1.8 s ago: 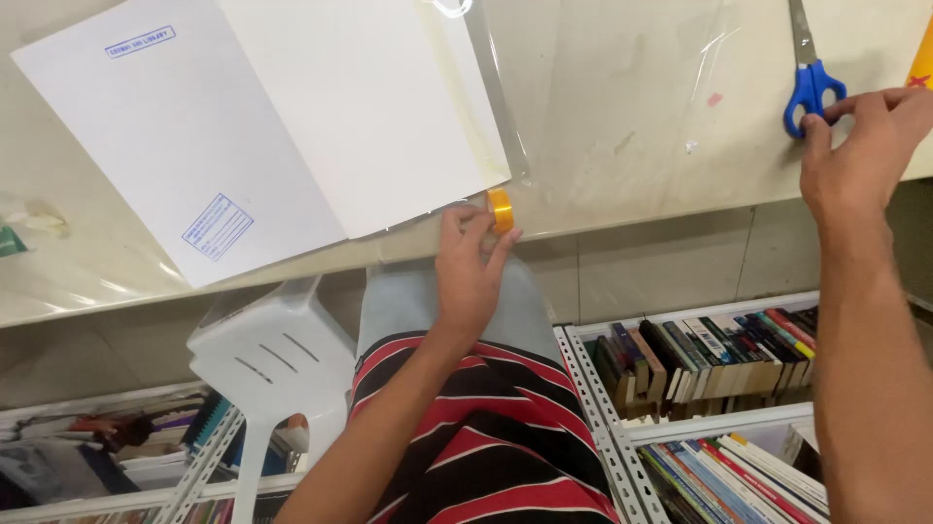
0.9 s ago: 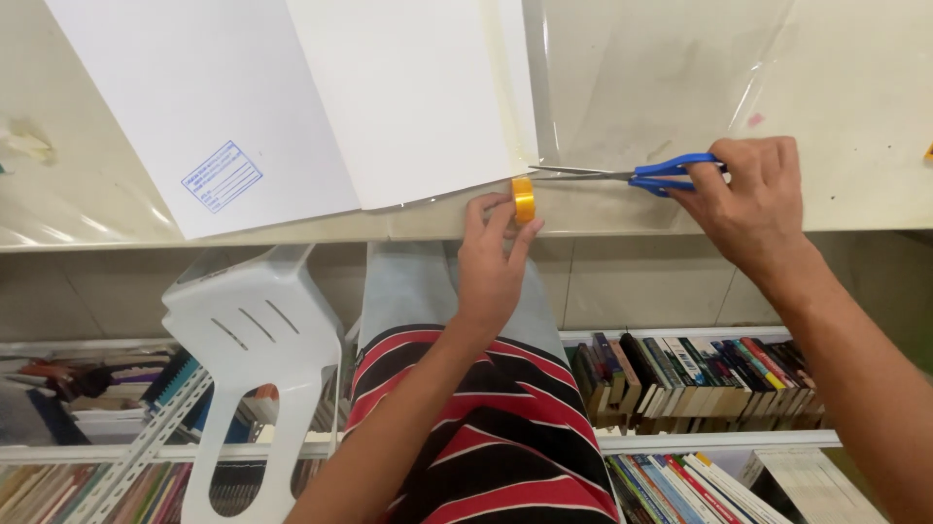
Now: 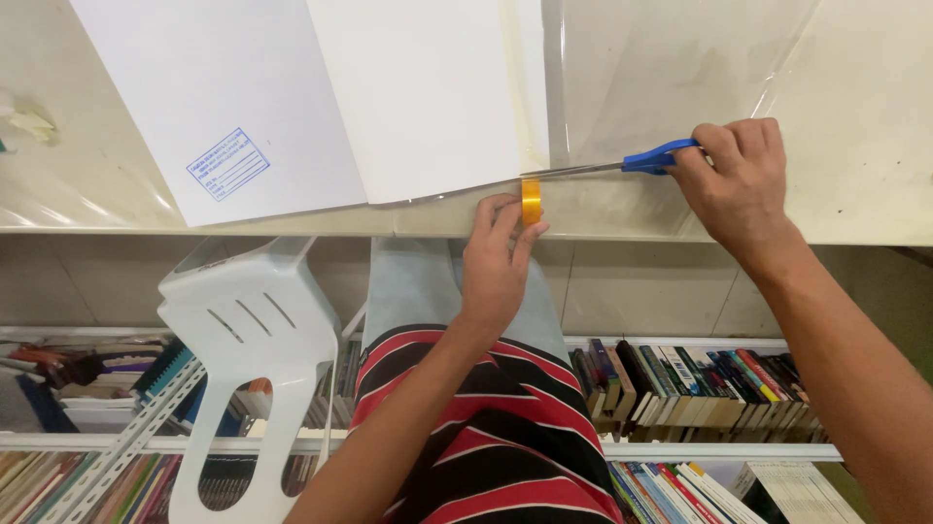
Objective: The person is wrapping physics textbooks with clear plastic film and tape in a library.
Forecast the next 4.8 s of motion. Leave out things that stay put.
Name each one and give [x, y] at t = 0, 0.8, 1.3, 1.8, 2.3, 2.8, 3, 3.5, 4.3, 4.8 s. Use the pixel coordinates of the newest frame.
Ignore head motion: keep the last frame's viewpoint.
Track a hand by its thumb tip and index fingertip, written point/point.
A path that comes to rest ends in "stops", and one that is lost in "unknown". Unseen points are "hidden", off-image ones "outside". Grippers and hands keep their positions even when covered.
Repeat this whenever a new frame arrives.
physics textbook in clear plastic cover: [329, 79] [329, 79] [329, 79] [370, 58] [363, 26] outside [278, 28] [278, 75] [250, 84] [285, 80]
orange tape roll: [531, 201] [533, 216] [389, 196] outside outside stops
blue-handled scissors: [630, 164] [644, 167] outside outside outside outside outside outside outside hidden
left hand: [543, 225]/[528, 205] [534, 241]/[527, 218] [402, 225]/[392, 198] outside outside [340, 7]/outside [271, 22]/[304, 22] [159, 73]/[179, 105] [80, 91]/[97, 105] [180, 89]/[194, 92]
right hand: [665, 163]/[692, 165] [673, 167]/[693, 170] outside [575, 26]/outside [580, 4]/outside [451, 92]/[479, 21] [226, 146]/[225, 26] [363, 113]/[388, 67] [364, 85]/[379, 71] [384, 87]/[399, 76]

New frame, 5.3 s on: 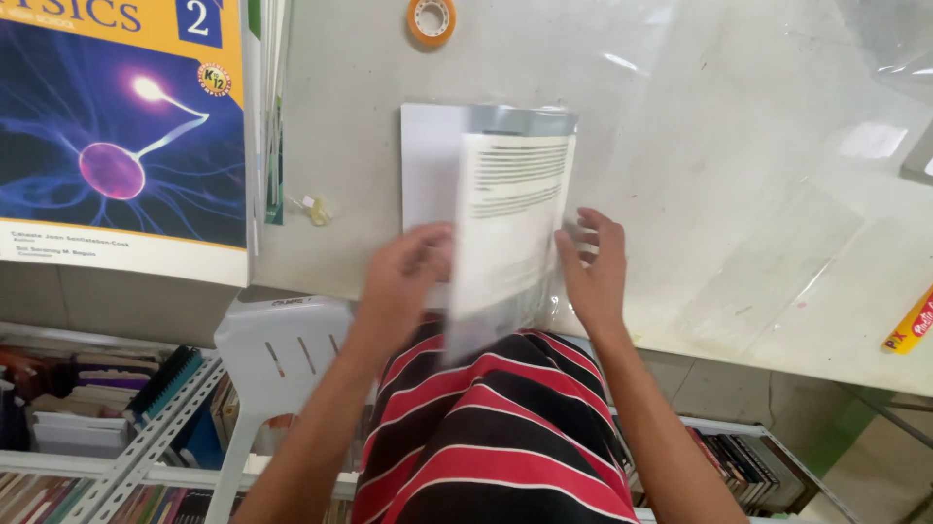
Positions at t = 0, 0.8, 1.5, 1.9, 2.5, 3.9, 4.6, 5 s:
physics textbook in clear plastic cover: [499, 218] [564, 217] [558, 213] [550, 210] [555, 214] [476, 214] stops
left hand: [448, 251]/[457, 234] [595, 273]/[610, 257] [696, 126]/[691, 121] [692, 119]/[685, 119] [703, 126]/[691, 120] [430, 247]/[418, 230] [405, 267]/[396, 250] [407, 257]/[402, 255]
right hand: [563, 235]/[582, 213] [689, 267]/[695, 256] [674, 273]/[678, 266] [659, 301]/[662, 295] [679, 308]/[671, 306] [537, 258]/[557, 232] [549, 249]/[544, 241] [542, 252]/[540, 243]

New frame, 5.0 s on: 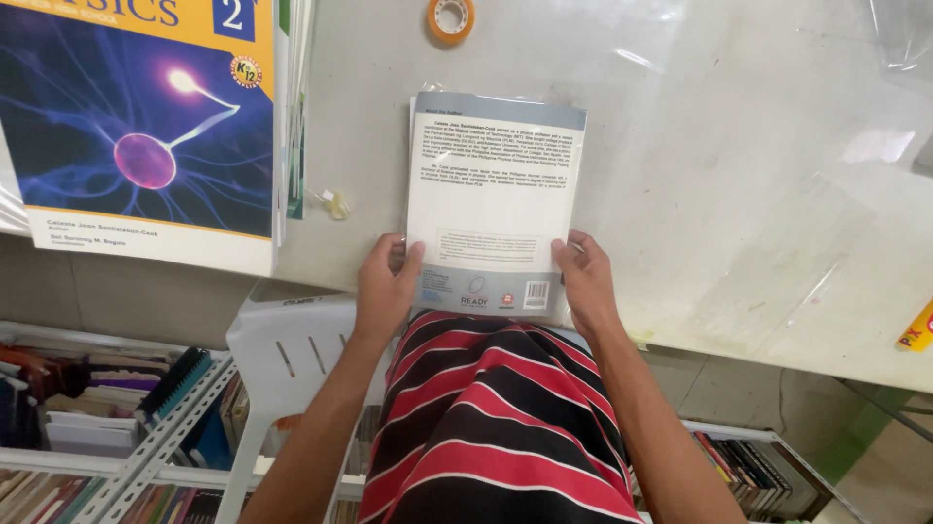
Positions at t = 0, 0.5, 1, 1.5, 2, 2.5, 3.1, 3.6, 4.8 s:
physics textbook in clear plastic cover: [493, 204] [489, 207] [491, 214] [488, 209] [481, 210] [473, 209] [482, 249] [523, 200] [534, 227]
left hand: [422, 247]/[416, 245] [438, 254]/[417, 209] [509, 237]/[509, 182] [504, 219]/[485, 163] [494, 214]/[473, 160] [438, 221]/[374, 185] [406, 240]/[420, 235] [530, 293]/[520, 217] [470, 269]/[458, 241]
right hand: [555, 243]/[553, 235] [540, 240]/[563, 231] [528, 239]/[572, 221] [553, 242]/[572, 222] [531, 285]/[533, 271] [509, 280]/[504, 257] [529, 334]/[505, 282] [538, 277]/[532, 234] [597, 206]/[594, 188]

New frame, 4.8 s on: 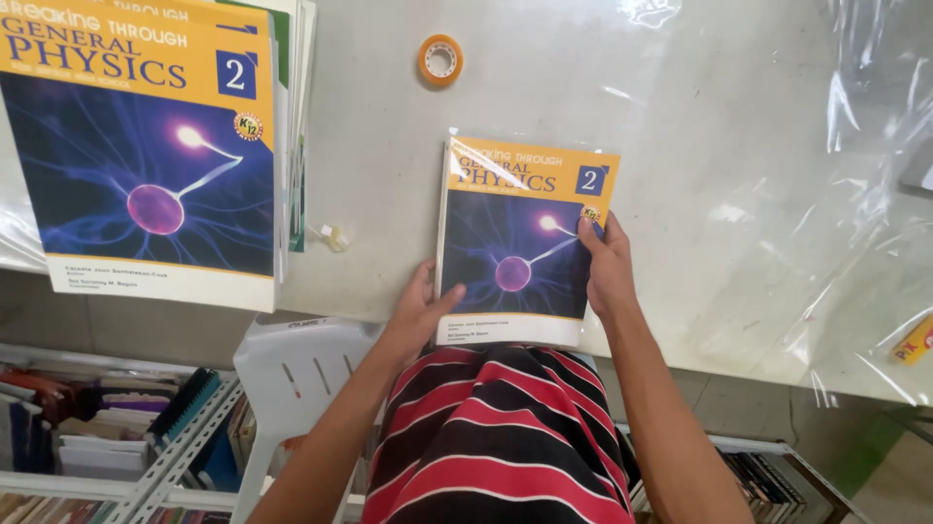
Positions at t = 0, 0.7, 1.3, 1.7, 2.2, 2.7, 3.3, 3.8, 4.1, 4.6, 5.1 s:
physics textbook in clear plastic cover: [522, 243] [501, 248] [495, 247] [491, 251] [487, 248] [487, 254] stops
left hand: [460, 287]/[449, 259] [443, 308]/[448, 300] [425, 314]/[411, 316] [439, 164]/[440, 139] [441, 162]/[446, 150] [443, 172]/[435, 164] [453, 179]/[449, 162] [449, 158]/[445, 160] [451, 165]/[446, 169] stops
right hand: [582, 220]/[579, 203] [550, 310]/[554, 299] [554, 312]/[563, 297] [555, 188]/[579, 141] [555, 168]/[548, 149] [557, 173]/[554, 174] [547, 188]/[544, 174] [557, 172]/[544, 159] [558, 178]/[552, 174] [569, 173]/[560, 168] [562, 178]/[561, 175]

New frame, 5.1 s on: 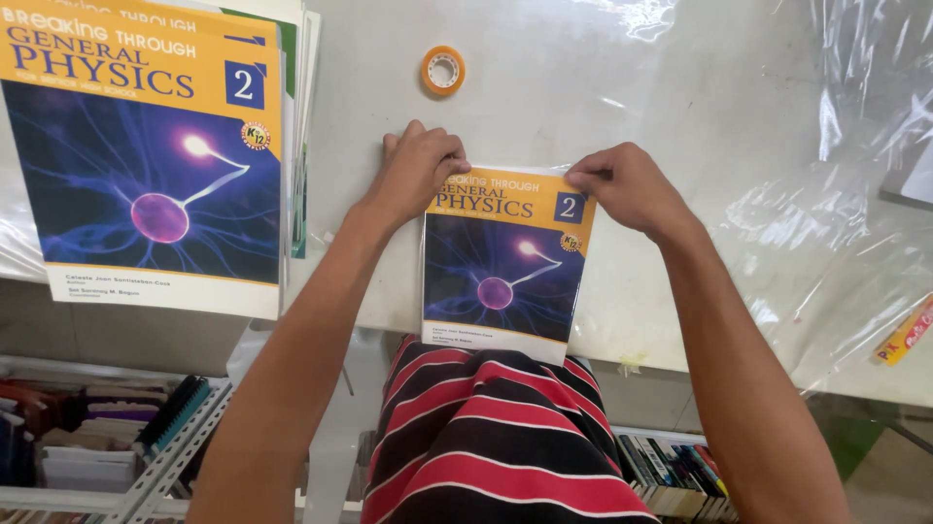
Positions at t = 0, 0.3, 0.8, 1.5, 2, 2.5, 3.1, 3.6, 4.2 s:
left hand: [465, 165]/[459, 169] [463, 165]/[457, 168] [464, 164]/[457, 167] [472, 168]/[460, 168] [442, 164]/[423, 137] [432, 169]/[427, 163] [436, 188]/[418, 151] [436, 332]/[427, 314] [460, 337]/[450, 329]
right hand: [573, 182]/[571, 178] [577, 179]/[562, 163] [569, 187]/[567, 184] [565, 176]/[574, 173] [559, 170]/[578, 149] [560, 173]/[571, 158] [567, 173]/[585, 172] [574, 225]/[588, 219] [568, 274]/[576, 270]

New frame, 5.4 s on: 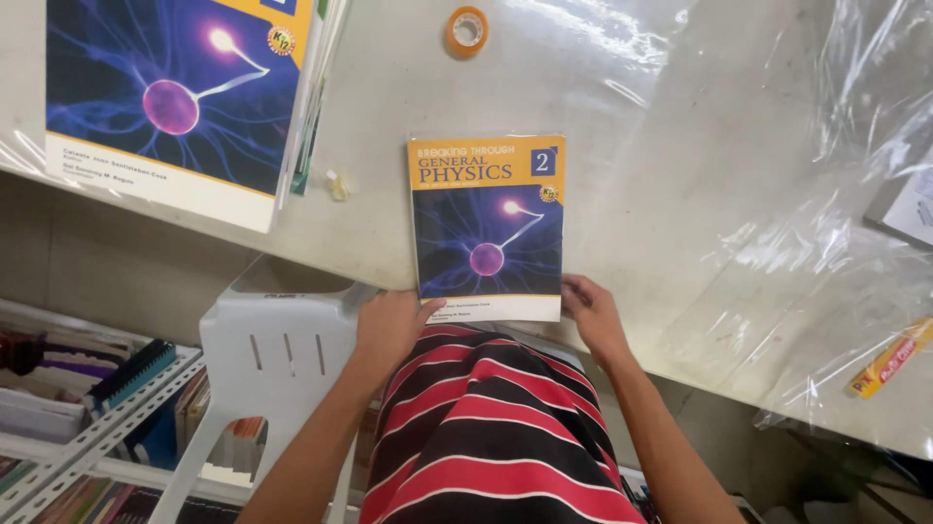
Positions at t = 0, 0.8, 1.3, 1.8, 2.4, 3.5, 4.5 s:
physics textbook in clear plastic cover: [488, 230] [472, 226] [473, 225] [472, 218] [484, 202] [484, 199] [496, 185]
left hand: [445, 303]/[411, 309] [538, 288]/[494, 233] [512, 284]/[504, 255] [426, 286]/[438, 253] [376, 242]/[374, 230] [554, 260]/[557, 218] [550, 275]/[566, 228]
right hand: [567, 290]/[558, 279] [530, 302]/[521, 294] [528, 296]/[525, 273] [549, 274]/[543, 262] [612, 257]/[603, 251] [625, 267]/[611, 253] [665, 222]/[664, 214]

